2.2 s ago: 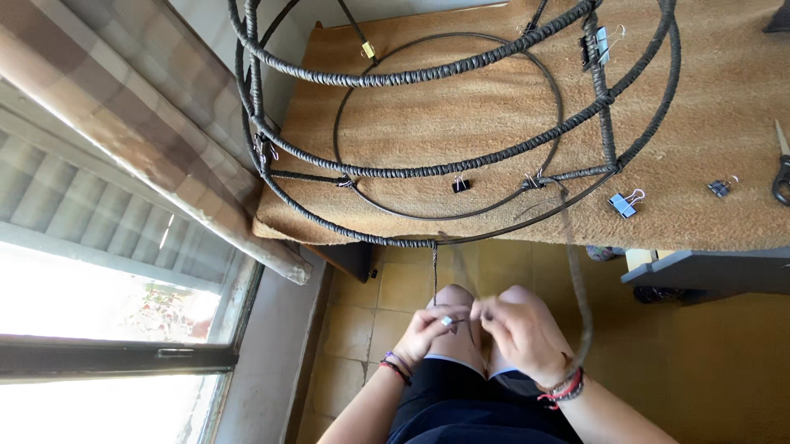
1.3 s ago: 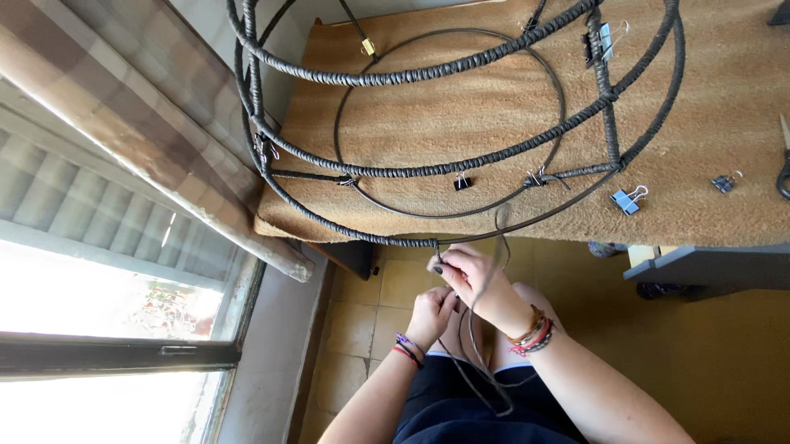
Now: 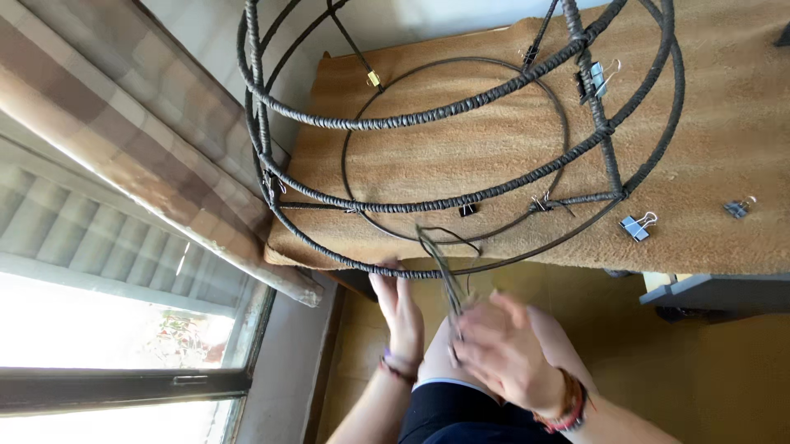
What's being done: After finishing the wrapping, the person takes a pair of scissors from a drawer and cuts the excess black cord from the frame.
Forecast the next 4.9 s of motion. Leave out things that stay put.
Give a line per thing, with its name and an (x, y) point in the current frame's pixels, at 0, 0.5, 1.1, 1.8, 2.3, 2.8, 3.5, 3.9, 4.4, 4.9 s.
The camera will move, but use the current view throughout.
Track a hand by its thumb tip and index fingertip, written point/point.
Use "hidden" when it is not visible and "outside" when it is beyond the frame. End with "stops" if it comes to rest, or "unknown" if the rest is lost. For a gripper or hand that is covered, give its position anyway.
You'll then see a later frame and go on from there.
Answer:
black cord: (452, 296) (454, 328) (488, 322) (480, 343) (471, 343) (425, 311) (461, 354) (490, 327) (427, 229) (439, 351)
left hand: (401, 276)/(394, 259) (413, 279)/(431, 281) (420, 296)/(434, 294) (395, 288)/(407, 295) (413, 286)/(425, 276) (418, 213)/(434, 230) (418, 289)/(439, 291) (415, 290)/(437, 293) (428, 214)/(436, 231) (408, 300)/(442, 305)
right hand: (456, 360)/(456, 347) (490, 388)/(475, 382) (497, 347)/(501, 321) (425, 390)/(411, 374) (497, 406)/(477, 379) (443, 279)/(436, 260) (501, 375)/(487, 399) (518, 382)/(511, 382) (433, 273)/(424, 258) (452, 393)/(442, 388)

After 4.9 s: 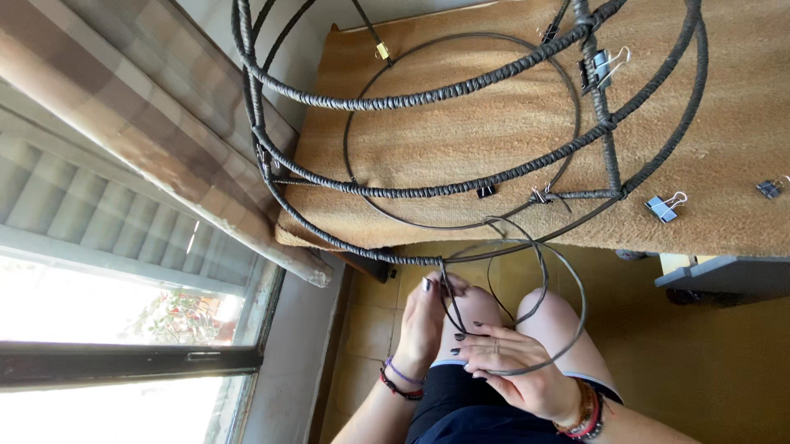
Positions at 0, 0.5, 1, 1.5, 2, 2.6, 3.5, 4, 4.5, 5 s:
black cord: (462, 331) (486, 285) (469, 326) (431, 221) (465, 348) (534, 341) (451, 339) (545, 338) (464, 235) (460, 326)
left hand: (430, 279)/(464, 284) (447, 276)/(459, 300) (451, 267)/(463, 285) (424, 206)/(448, 185) (418, 289)/(426, 282) (450, 275)/(469, 285) (424, 275)/(456, 288) (456, 269)/(471, 267) (440, 199)/(452, 189) (412, 282)/(399, 268)
right hand: (476, 373)/(465, 368) (471, 354)/(462, 345) (539, 394)/(503, 345) (433, 250)/(431, 247) (486, 391)/(480, 399) (564, 430)/(531, 392) (457, 385)/(449, 375) (564, 427)/(537, 395) (474, 265)/(467, 239) (466, 358)/(451, 347)

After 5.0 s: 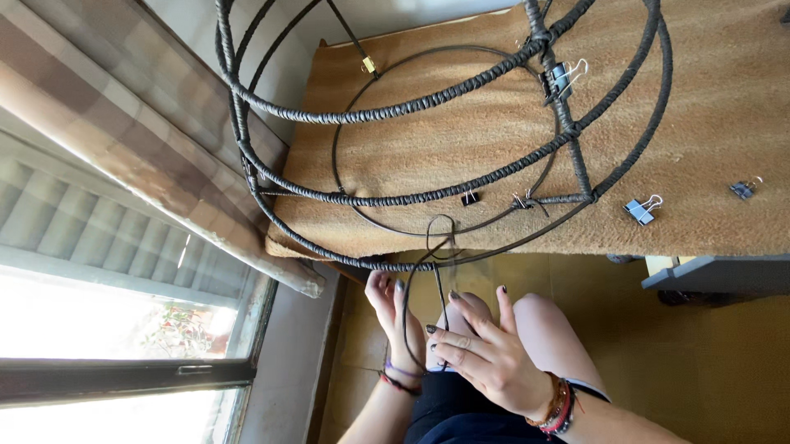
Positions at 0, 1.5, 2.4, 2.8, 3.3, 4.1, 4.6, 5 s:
black cord: (442, 327) (429, 224) (503, 328) (445, 227) (463, 306) (478, 328) (453, 258) (480, 338)
left hand: (396, 285)/(384, 272) (426, 216)/(430, 207) (443, 278)/(456, 298) (425, 209)/(435, 201) (422, 292)/(444, 290) (442, 237)/(459, 230) (412, 224)/(383, 199) (453, 285)/(468, 300)
right hand: (448, 358)/(433, 348) (424, 247)/(431, 247) (535, 391)/(514, 379) (470, 262)/(454, 237) (477, 369)/(468, 361) (536, 303)/(518, 293) (440, 289)/(440, 285) (500, 392)/(484, 386)

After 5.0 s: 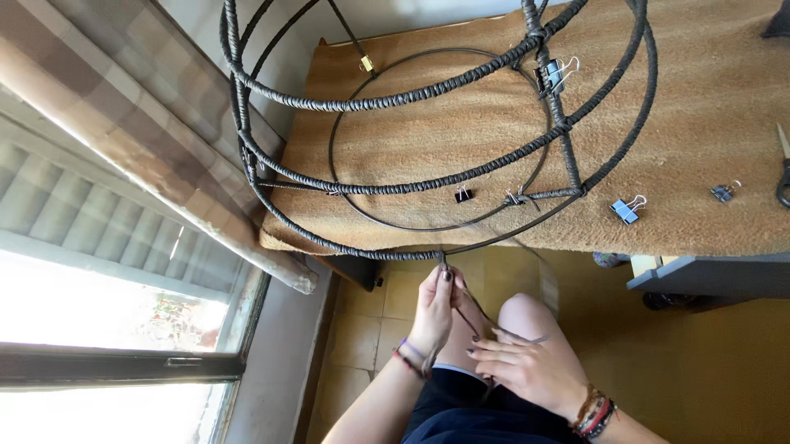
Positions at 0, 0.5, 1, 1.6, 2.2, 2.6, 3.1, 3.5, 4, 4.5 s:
black cord: (472, 323) (449, 267) (455, 283) (482, 313) (435, 217) (466, 333) (497, 333) (444, 233) (473, 323) (494, 272)
left hand: (446, 272)/(461, 286) (422, 188)/(434, 203) (414, 238)/(390, 211) (447, 269)/(457, 286) (421, 191)/(438, 171) (408, 306)/(414, 297) (449, 254)/(448, 284) (439, 233)/(434, 186) (455, 285)/(477, 281) (437, 238)/(446, 250)
right hand: (490, 376)/(475, 370) (555, 307)/(520, 275) (470, 316)/(459, 310) (533, 381)/(510, 359) (443, 233)/(437, 233) (480, 379)/(469, 374) (527, 343)/(522, 345) (450, 237)/(445, 238) (487, 373)/(472, 363) (528, 309)/(510, 302)

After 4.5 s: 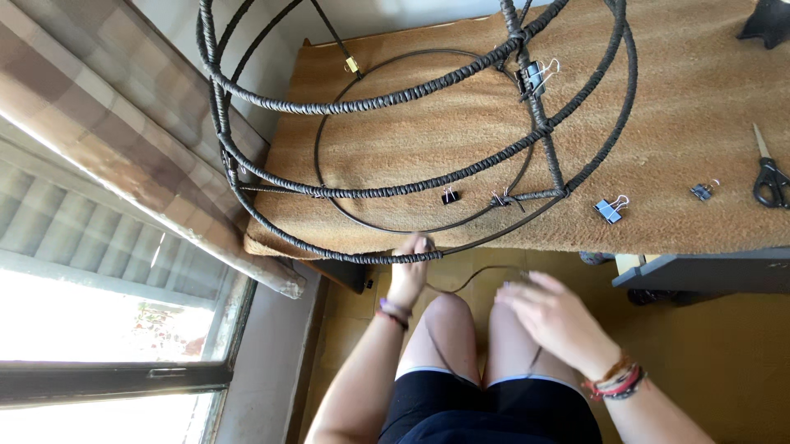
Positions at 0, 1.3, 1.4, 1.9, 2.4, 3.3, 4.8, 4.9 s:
black cord: (481, 270) (474, 267) (443, 225) (471, 311) (450, 296) (477, 335) (476, 300) (478, 310)
left hand: (424, 237)/(434, 249) (420, 176)/(426, 185) (440, 190)/(435, 189) (437, 277)/(473, 266) (437, 237)/(452, 244) (451, 274)/(457, 261) (429, 278)/(436, 257) (454, 282)/(485, 274)
right hand: (516, 306)/(498, 299) (525, 264)/(509, 257) (475, 247)/(466, 213) (489, 352)/(476, 349) (524, 353)/(484, 357) (478, 386)/(465, 398) (501, 349)/(479, 342) (504, 369)/(491, 365)

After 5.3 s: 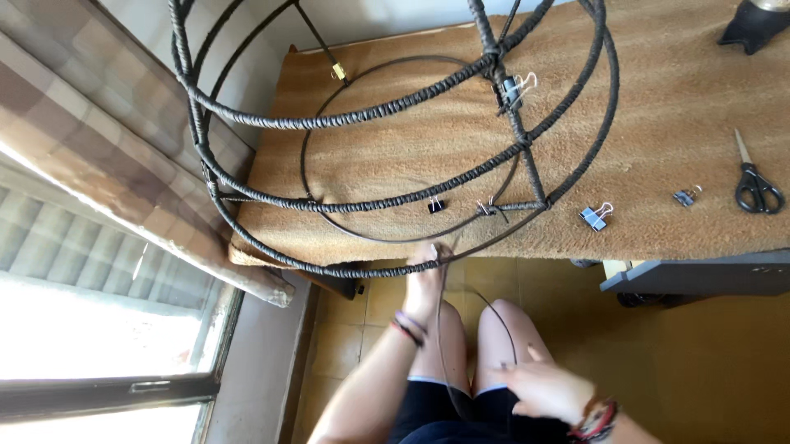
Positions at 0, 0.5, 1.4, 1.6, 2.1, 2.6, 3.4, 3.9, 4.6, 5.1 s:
black cord: (442, 345) (447, 244) (444, 227) (448, 251) (472, 318) (467, 315) (472, 247) (487, 326) (481, 309) (486, 333)
left hand: (434, 252)/(448, 258) (402, 207)/(403, 182) (430, 212)/(434, 204) (406, 222)/(390, 189) (453, 280)/(463, 276) (443, 297)/(449, 294) (427, 212)/(417, 180) (450, 259)/(460, 274) (413, 261)/(412, 248) (429, 253)/(438, 254)
right hand: (518, 402)/(495, 378) (455, 276)/(448, 279) (464, 254)/(460, 236) (448, 276)/(442, 281) (488, 376)/(474, 369) (508, 369)/(486, 364) (473, 273)/(456, 273) (514, 372)/(499, 373) (504, 358)/(488, 353) (521, 338)/(497, 325)

